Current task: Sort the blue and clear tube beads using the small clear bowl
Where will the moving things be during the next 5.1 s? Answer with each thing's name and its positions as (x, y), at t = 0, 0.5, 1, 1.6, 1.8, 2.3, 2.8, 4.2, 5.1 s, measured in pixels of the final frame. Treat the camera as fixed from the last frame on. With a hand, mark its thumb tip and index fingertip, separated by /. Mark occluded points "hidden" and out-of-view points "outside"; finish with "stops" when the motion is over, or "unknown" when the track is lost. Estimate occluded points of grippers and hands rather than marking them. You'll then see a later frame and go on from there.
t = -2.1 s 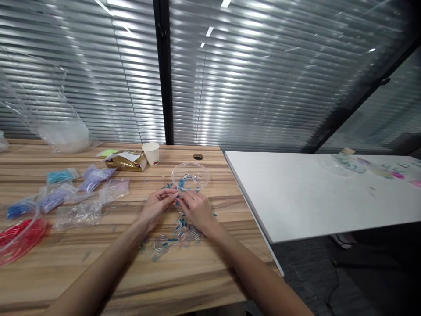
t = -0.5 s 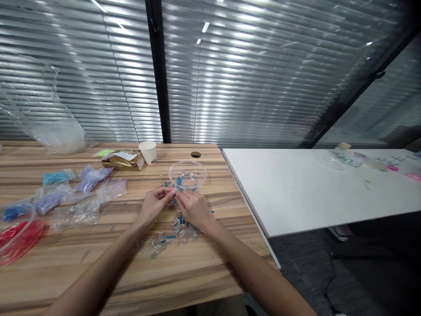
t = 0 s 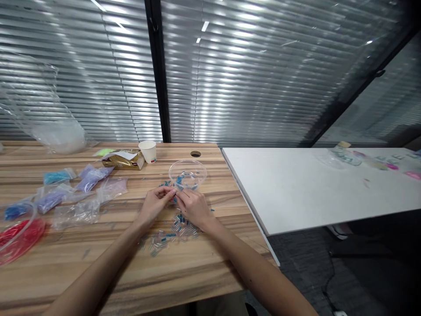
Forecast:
left hand: (179, 192)/(177, 194) (179, 193)/(178, 195) (179, 194)/(178, 192) (175, 192)/(176, 190) (173, 193)/(177, 192) (174, 195)/(179, 195) (176, 197)/(180, 199) (175, 198)/(180, 196) (174, 201)/(175, 204)
right hand: (178, 196)/(177, 199) (177, 198)/(176, 200) (179, 197)/(177, 199) (178, 195)/(173, 191) (176, 195)/(174, 192) (176, 197)/(173, 193) (177, 197)/(172, 195) (178, 198)/(173, 193) (176, 200)/(173, 201)

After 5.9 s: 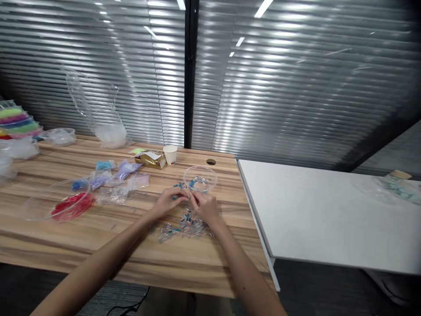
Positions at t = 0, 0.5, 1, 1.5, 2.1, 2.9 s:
small clear tube bead: (189, 192) (192, 194) (194, 195) (193, 192) (190, 193) (202, 190)
left hand: (189, 197)/(189, 199) (173, 211)/(175, 215) (169, 205)/(174, 202) (173, 220)/(181, 199) (171, 204)/(181, 193) (174, 199)/(184, 191)
right hand: (192, 195)/(190, 195) (193, 197)/(191, 198) (194, 197)/(192, 199) (193, 196)/(193, 198) (191, 197)/(191, 200) (200, 193)/(202, 198)

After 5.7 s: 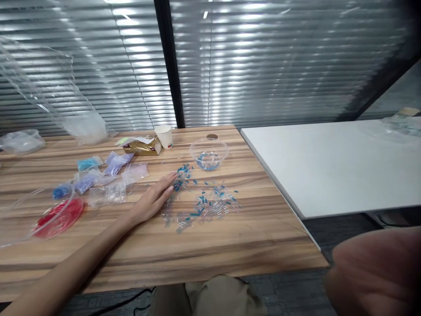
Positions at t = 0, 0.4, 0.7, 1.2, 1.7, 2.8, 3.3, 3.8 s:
left hand: (173, 189)/(179, 175) (174, 197)/(180, 180) (171, 205)/(174, 182) (166, 202)/(175, 187) (167, 202)/(175, 190) (160, 196)/(169, 180) (163, 199)/(173, 185) (169, 206)/(180, 193)

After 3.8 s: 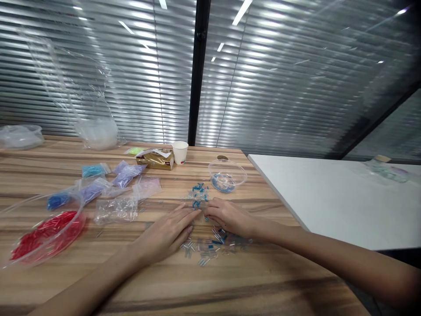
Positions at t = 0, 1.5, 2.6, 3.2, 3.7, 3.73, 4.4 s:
left hand: (190, 229)/(203, 214) (205, 257)/(217, 245) stops
right hand: (209, 215)/(204, 218) (221, 228)/(218, 230) (224, 230)/(224, 234) (224, 247)/(223, 247) (224, 252)/(223, 255) (225, 252)/(223, 255) (222, 259)/(222, 262)

